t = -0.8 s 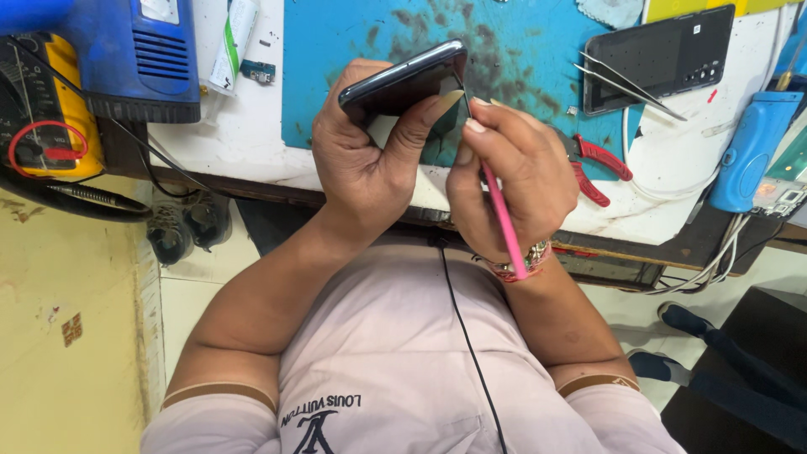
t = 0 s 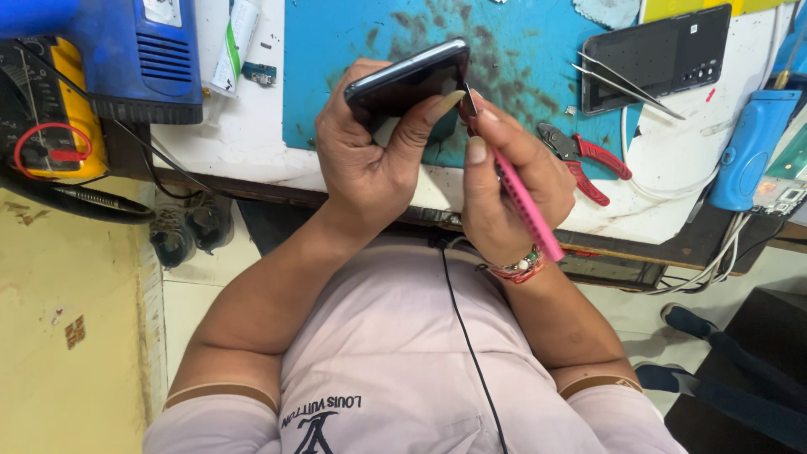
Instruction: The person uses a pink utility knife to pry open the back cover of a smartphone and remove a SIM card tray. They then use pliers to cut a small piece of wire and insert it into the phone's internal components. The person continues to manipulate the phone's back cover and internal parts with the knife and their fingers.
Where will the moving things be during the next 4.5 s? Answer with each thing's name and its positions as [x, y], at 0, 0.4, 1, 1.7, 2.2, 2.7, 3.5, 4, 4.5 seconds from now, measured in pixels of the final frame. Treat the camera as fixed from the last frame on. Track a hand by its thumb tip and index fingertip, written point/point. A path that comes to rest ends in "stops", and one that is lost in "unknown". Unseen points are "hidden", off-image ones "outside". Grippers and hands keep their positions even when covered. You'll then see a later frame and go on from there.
dark smartphone with exposed back: [406, 86] [417, 82] [406, 146] [425, 158] [449, 143] [417, 131] [414, 124] stops
pink utility knife: [513, 184] [504, 191] [577, 173] [537, 205] [569, 176] [567, 157] [551, 141] [550, 146] [530, 165]
left hand: [443, 102]/[426, 90] [448, 97]/[428, 78] [436, 151]/[424, 127] [448, 168]/[433, 139] [477, 165]/[464, 134] [437, 167]/[451, 137] [464, 208]/[443, 146] stops
right hand: [472, 137]/[481, 111] [478, 127]/[486, 102] [542, 151]/[553, 114] [507, 171]/[497, 144] [556, 135]/[540, 115] [507, 140]/[514, 117] [486, 120]/[494, 103] [487, 125]/[494, 110] [471, 142]/[477, 124]

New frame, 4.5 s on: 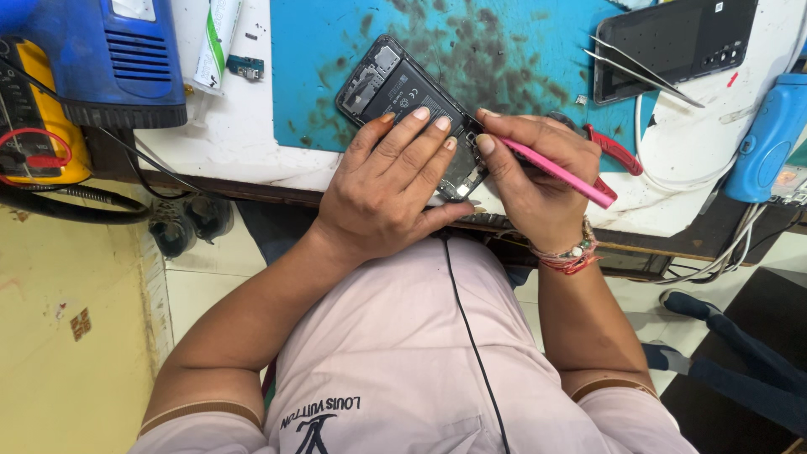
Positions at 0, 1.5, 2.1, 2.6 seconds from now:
pink utility knife: [545, 164] [518, 197] [553, 152] [524, 182]
right hand: [480, 138]/[488, 118] [476, 149]/[475, 131] [489, 125]/[495, 104] [478, 133]/[477, 119]

